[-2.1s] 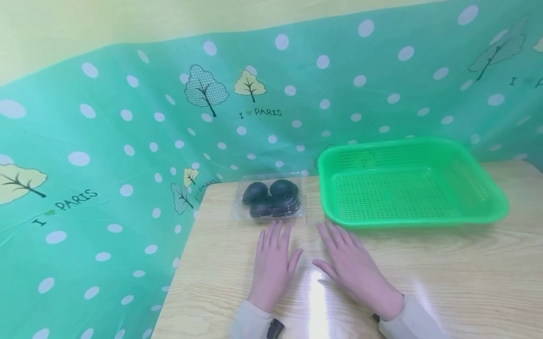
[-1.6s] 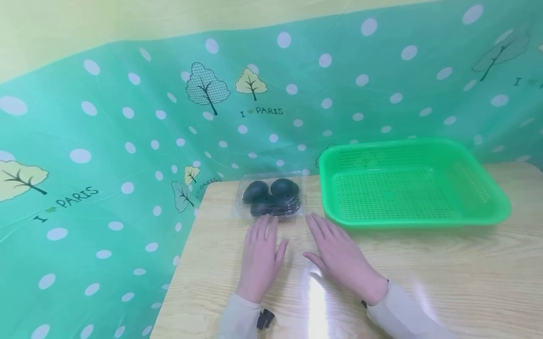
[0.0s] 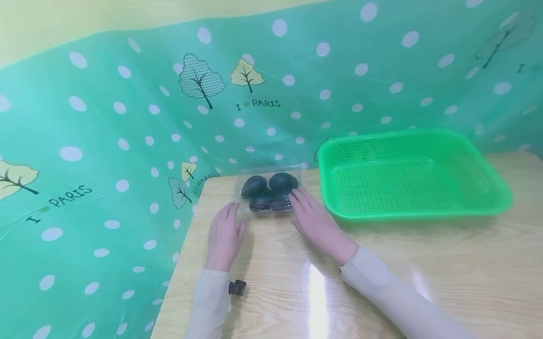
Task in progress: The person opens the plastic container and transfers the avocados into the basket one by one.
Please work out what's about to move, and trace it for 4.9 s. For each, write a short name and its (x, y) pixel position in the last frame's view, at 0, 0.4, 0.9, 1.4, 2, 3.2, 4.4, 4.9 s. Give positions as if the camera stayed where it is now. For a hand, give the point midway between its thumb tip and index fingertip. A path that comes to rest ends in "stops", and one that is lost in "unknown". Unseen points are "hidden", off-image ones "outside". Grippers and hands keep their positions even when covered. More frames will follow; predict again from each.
right hand: (287, 208) (283, 206) (284, 202) (283, 201) (286, 201) (282, 201) (277, 199) (277, 199)

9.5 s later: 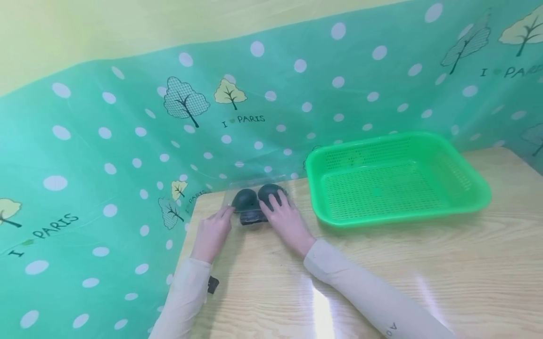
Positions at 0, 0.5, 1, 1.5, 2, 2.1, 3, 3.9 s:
left hand: (226, 214) (225, 213) (222, 207) (218, 203) (213, 201) (212, 201) (208, 193) (208, 183)
right hand: (265, 210) (264, 208) (266, 201) (266, 197) (270, 191) (269, 190) (272, 184) (273, 171)

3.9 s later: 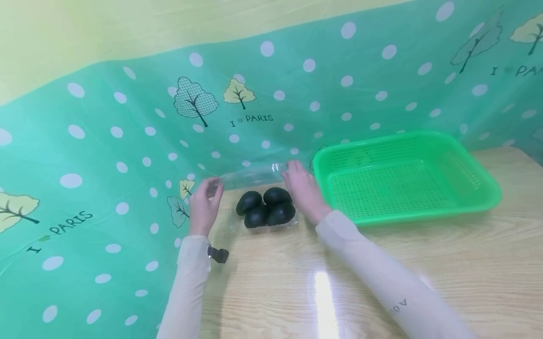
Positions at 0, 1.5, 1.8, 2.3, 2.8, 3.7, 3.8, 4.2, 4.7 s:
left hand: (217, 182) (212, 169) (213, 170) (214, 176) (216, 186) (225, 205) (226, 207) (228, 211) (229, 213)
right hand: (281, 170) (282, 155) (283, 153) (282, 158) (277, 170) (271, 206) (272, 209) (273, 216) (274, 220)

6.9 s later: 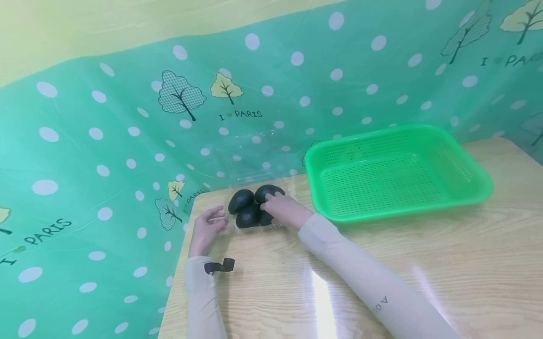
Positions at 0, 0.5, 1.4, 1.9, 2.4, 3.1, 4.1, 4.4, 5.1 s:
dark avocado: (269, 216) (268, 214) (266, 211) (266, 209) (267, 207) (271, 202) (287, 191) (293, 188) (304, 182)
right hand: (264, 218) (264, 218) (259, 213) (260, 211) (260, 209) (263, 205) (280, 193) (286, 191) (298, 183)

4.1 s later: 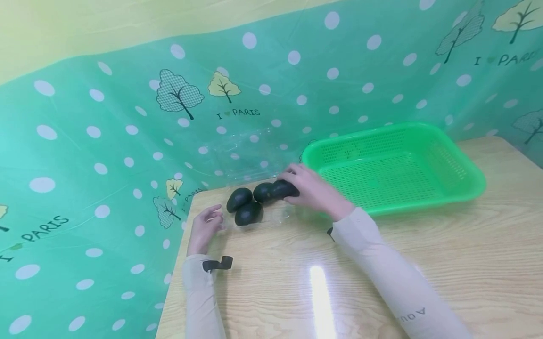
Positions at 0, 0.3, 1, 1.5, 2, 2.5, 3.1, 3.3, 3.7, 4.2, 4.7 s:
dark avocado: (284, 189) (290, 186) (301, 180) (311, 177) (319, 177) (326, 179) (330, 187) stops
right hand: (278, 191) (284, 189) (295, 181) (306, 179) (315, 178) (323, 180) (328, 187) (329, 189) (330, 189) (329, 188) (326, 184)

